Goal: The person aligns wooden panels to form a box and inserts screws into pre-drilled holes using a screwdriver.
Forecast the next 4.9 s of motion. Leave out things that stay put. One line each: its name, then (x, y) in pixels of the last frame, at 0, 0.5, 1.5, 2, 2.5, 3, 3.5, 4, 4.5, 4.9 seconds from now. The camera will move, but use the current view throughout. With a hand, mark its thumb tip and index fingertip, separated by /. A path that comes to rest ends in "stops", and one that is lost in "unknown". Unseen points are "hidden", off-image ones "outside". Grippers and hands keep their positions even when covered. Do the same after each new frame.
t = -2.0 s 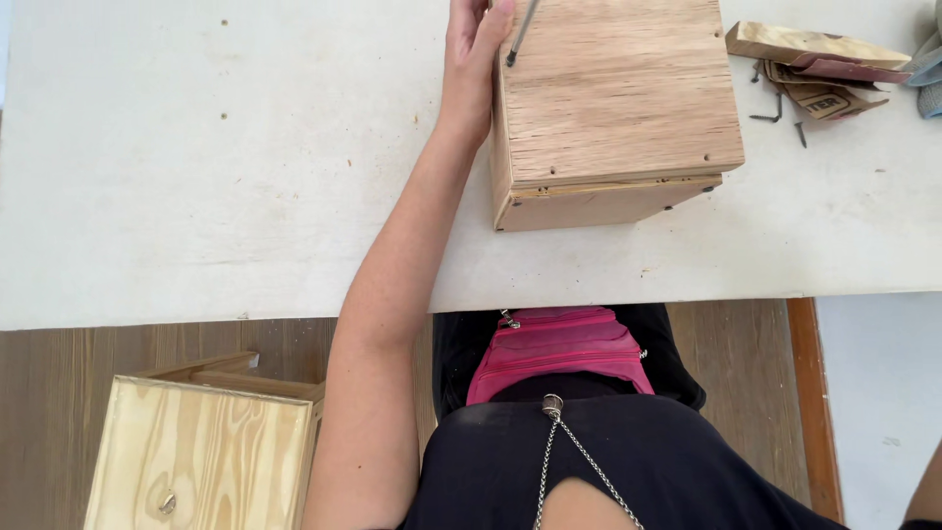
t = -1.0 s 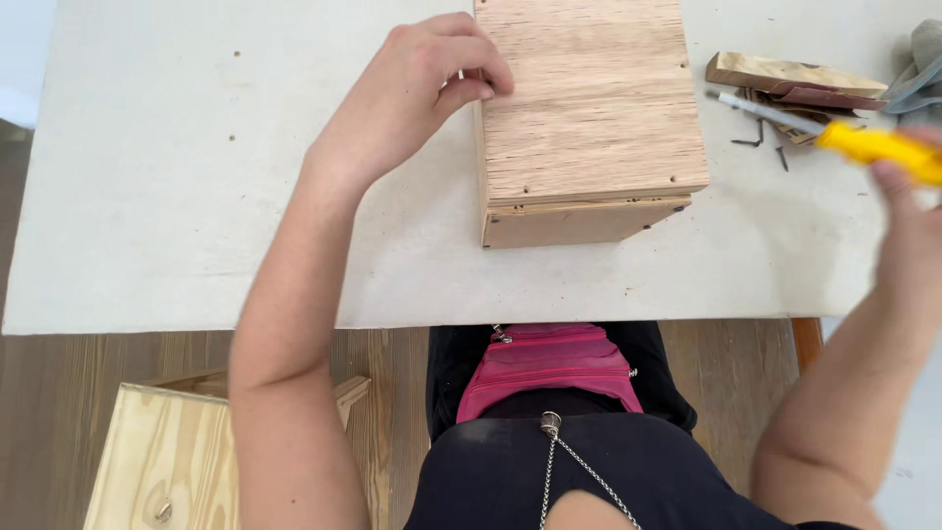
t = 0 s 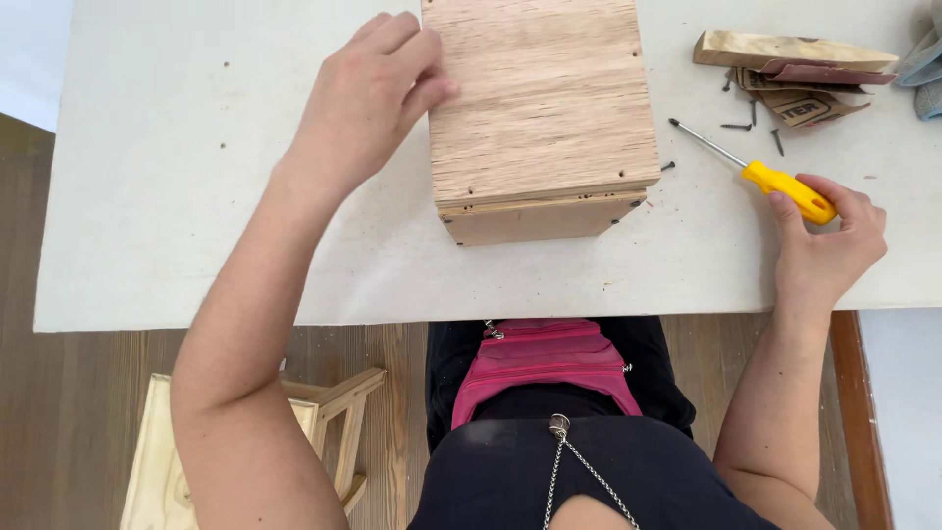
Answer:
yellow-handled screwdriver: (755, 172) (754, 168) (717, 178) stops
small dark screw: (429, 89) (432, 90) (430, 79) (425, 90) (424, 88) (424, 86) (391, 131) (360, 174) stops
left hand: (451, 81)/(419, 84) (416, 88)/(440, 89) (421, 70)/(445, 33) (432, 81)/(432, 82) (441, 54)/(405, 89) (427, 83)/(423, 80) (405, 36)/(381, 63) (408, 155)/(393, 128) (449, 49)/outside (423, 227)/(435, 148)
right hand: (778, 193)/(801, 176) (771, 186)/(800, 176) (588, 199)/(588, 168) (590, 203)/(586, 170) (573, 209)/(588, 175) (570, 208)/(588, 174) (568, 212)/(586, 176) (575, 204)/(592, 168) (583, 205)/(629, 151) (628, 194)/(650, 139)

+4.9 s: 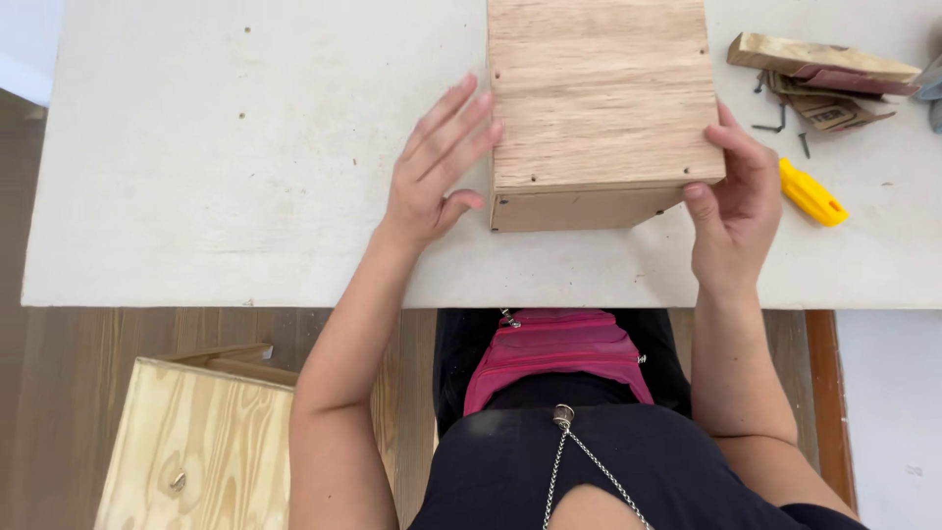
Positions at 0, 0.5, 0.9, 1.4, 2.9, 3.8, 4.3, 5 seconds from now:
left hand: (481, 210)/(499, 128) (493, 192)/(514, 155) (493, 190)/(512, 151) (498, 189)/(517, 159) (494, 195)/(517, 156) stops
right hand: (694, 186)/(716, 133) (740, 175)/(750, 119) (718, 174)/(713, 159) (725, 179)/(724, 177) (545, 172)/(526, 164) (533, 172)/(556, 156) (516, 156)/(562, 141) (533, 181)/(525, 155)

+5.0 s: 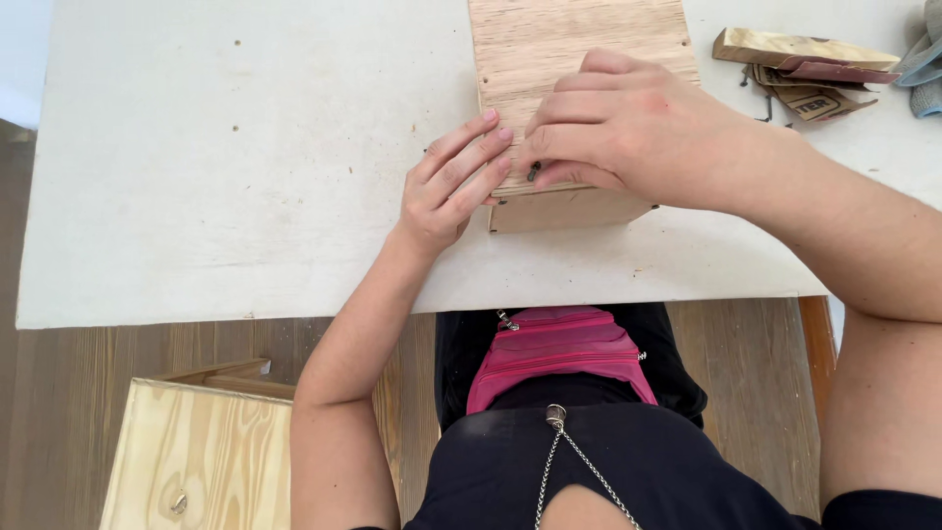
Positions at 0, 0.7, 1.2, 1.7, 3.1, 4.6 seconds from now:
small dark screw: (534, 171) (536, 165) (537, 162) hidden (684, 71) hidden
left hand: (489, 199)/(507, 161) (491, 198)/(508, 162) (491, 195)/(507, 160) (490, 195)/(508, 156) (510, 225)/(509, 176) (619, 311)/(614, 331)
right hand: (529, 182)/(520, 158) (506, 172)/(563, 160) (507, 186)/(557, 145) (521, 170)/(542, 155) (710, 45)/(703, 63) (636, 308)/(605, 281)

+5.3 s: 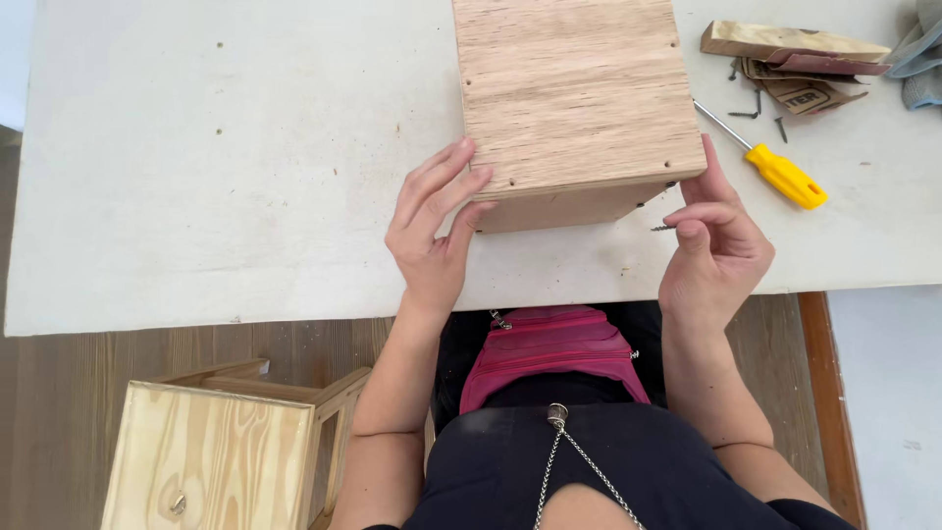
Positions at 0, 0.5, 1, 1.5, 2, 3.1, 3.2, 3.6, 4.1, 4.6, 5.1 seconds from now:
small dark screw: (664, 228) (705, 205) (515, 165) (517, 162) (517, 157) hidden hidden hidden hidden hidden hidden
right hand: (683, 222)/(668, 215) (741, 197)/(713, 199) (520, 149)/(521, 154) (511, 142)/(516, 154) (503, 163)/(515, 158) (500, 163)/(520, 154) (489, 161)/(537, 144) (497, 155)/(521, 153) (518, 151)/(509, 166) (490, 163)/(529, 144) (525, 129)/(503, 155)

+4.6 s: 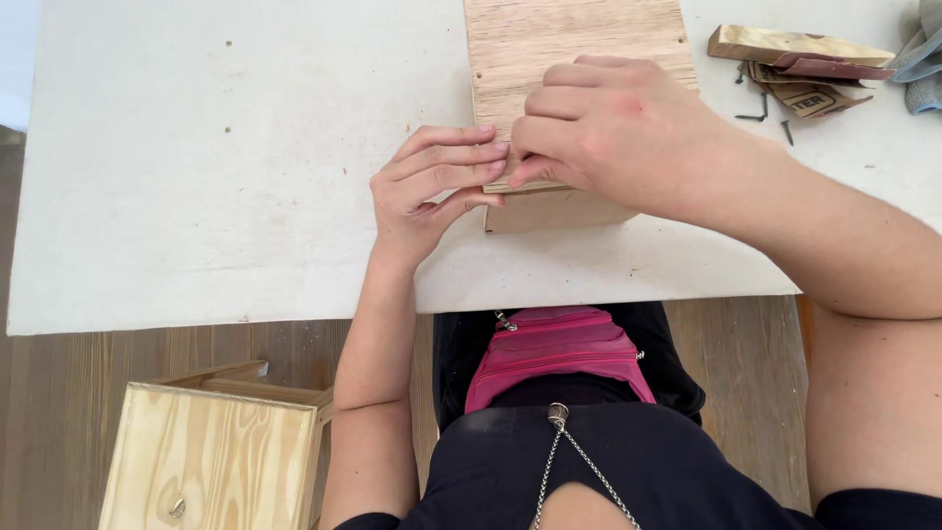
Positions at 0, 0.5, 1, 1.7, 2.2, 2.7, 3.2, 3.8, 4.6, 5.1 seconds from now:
left hand: (507, 194)/(500, 170) (506, 192)/(499, 168) (509, 193)/(499, 167) (505, 193)/(494, 173) (502, 193)/(493, 172) (505, 192)/(497, 169) (505, 192)/(496, 170) (502, 194)/(492, 169) (503, 209)/(485, 187) (510, 204)/(501, 179)
right hand: (501, 167)/(540, 149) (537, 134)/(515, 159) (505, 160)/(529, 156) (488, 160)/(548, 150) (517, 164)/(521, 161) (522, 138)/(538, 165) (526, 123)/(545, 152) unknown

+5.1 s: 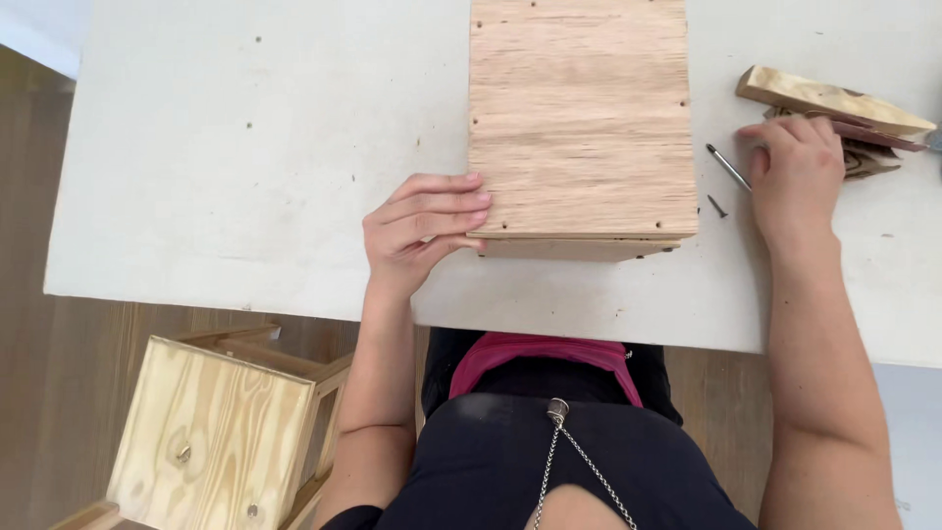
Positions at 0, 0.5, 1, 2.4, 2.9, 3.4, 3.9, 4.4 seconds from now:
square plywood panel with drilled holes: (580, 115) (569, 115) (558, 127) (545, 144) stops
small dark screw: (753, 122) (749, 130) (552, 200) (489, 226) (487, 229) (485, 232) hidden hidden
right hand: (771, 147)/(748, 131) (773, 117)/(763, 126) (554, 191)/(559, 180) (470, 232)/(486, 206) (483, 227)/(477, 213) (479, 225)/(498, 212) (484, 226)/(482, 221) (474, 228)/(498, 210)

